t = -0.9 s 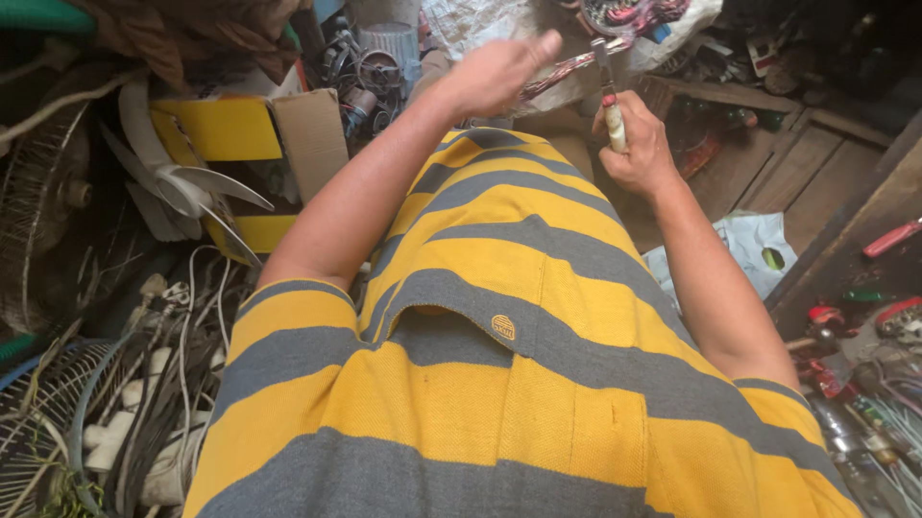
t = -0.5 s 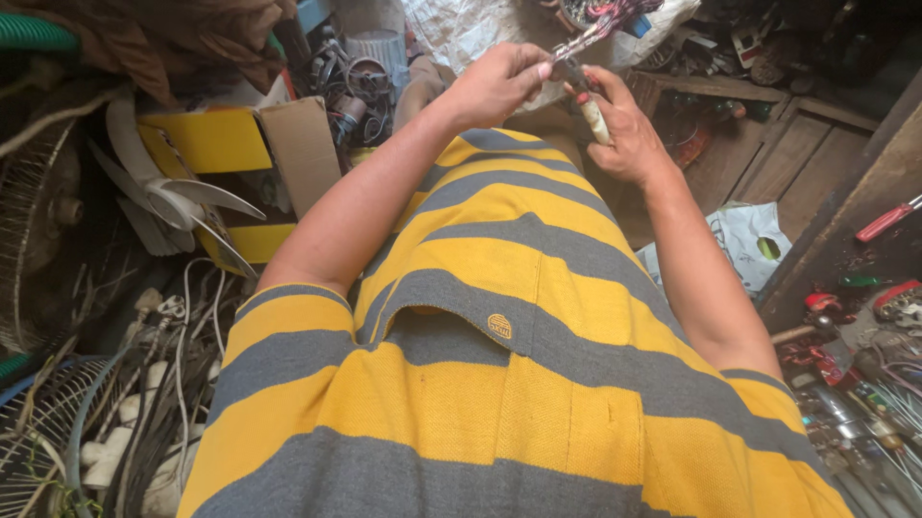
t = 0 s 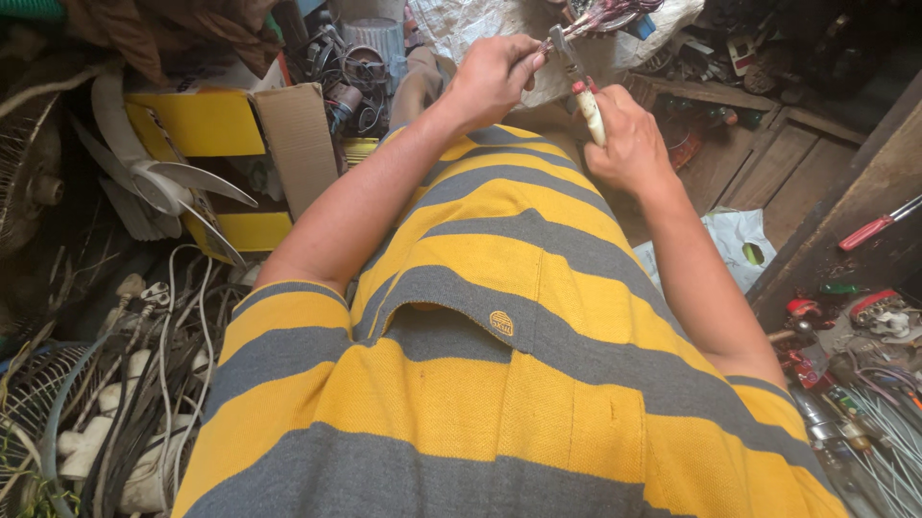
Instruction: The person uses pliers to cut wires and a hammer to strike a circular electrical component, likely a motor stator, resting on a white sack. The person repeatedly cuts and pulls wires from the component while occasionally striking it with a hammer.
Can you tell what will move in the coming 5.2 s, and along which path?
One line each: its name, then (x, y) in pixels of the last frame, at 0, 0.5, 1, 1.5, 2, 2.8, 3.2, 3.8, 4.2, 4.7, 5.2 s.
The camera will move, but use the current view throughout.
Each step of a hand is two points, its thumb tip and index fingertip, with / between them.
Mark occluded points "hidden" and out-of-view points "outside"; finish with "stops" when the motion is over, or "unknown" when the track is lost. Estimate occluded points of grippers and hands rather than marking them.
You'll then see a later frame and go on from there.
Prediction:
pliers with red and white handles: (579, 86) (580, 95) (600, 89) (595, 109) (587, 113) (609, 136) (614, 166) (635, 154) (595, 131) (784, 288) (802, 316)
bundle of reddish copper wires: (598, 17) (604, 27) (606, 24) (606, 27) (600, 33) (582, 36) stops
left hand: (540, 58)/(541, 54) (543, 62)/(544, 54) (549, 57)/(548, 60) (552, 61)/(552, 67) (548, 70)/(553, 70) unknown
right hand: (598, 138)/(582, 107) (595, 145)/(586, 104) (603, 150)/(590, 93) (602, 163)/(590, 130) (589, 170)/(589, 122) (610, 178)/(605, 135) (605, 206)/(610, 164) (595, 181)/(605, 154) (563, 154)/(581, 134) (802, 259)/(791, 269) (805, 282)/(820, 295)

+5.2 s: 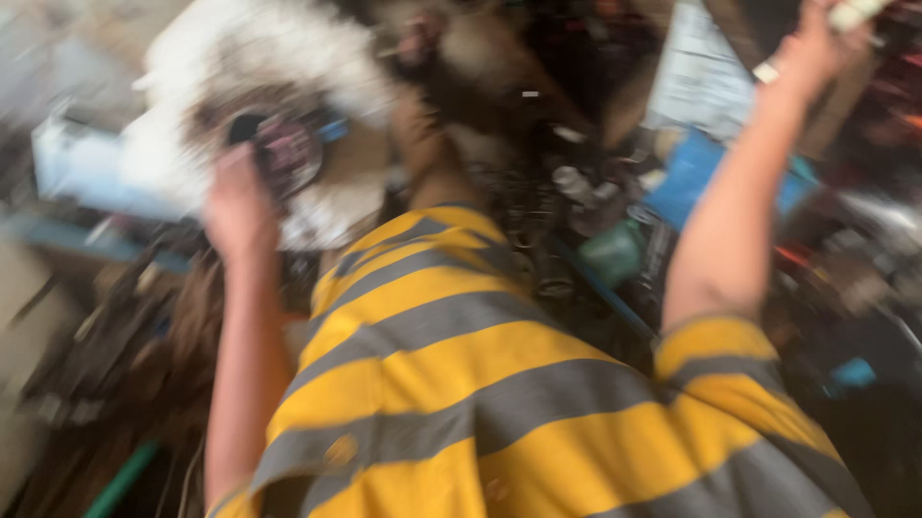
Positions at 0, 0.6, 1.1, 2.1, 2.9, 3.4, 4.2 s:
pliers with red and white handles: (853, 13) (410, 141) (385, 131) (390, 103) (371, 113) (342, 135) (351, 137)
bundle of reddish copper wires: (285, 150) (285, 150) (285, 150) (285, 150) hidden hidden (260, 175)
left hand: (251, 157)/(248, 153) (245, 123)/(226, 134) (248, 113)/(239, 125) (236, 78)/(232, 83) (288, 91)/(312, 121) (268, 116)/(279, 143) (221, 186)/(271, 212)
right hand: outside (475, 153)/(410, 161) (450, 123)/(408, 159) (392, 117)/(377, 81) (420, 154)/(386, 117) (360, 169)/(358, 135) (388, 178)/(372, 141)

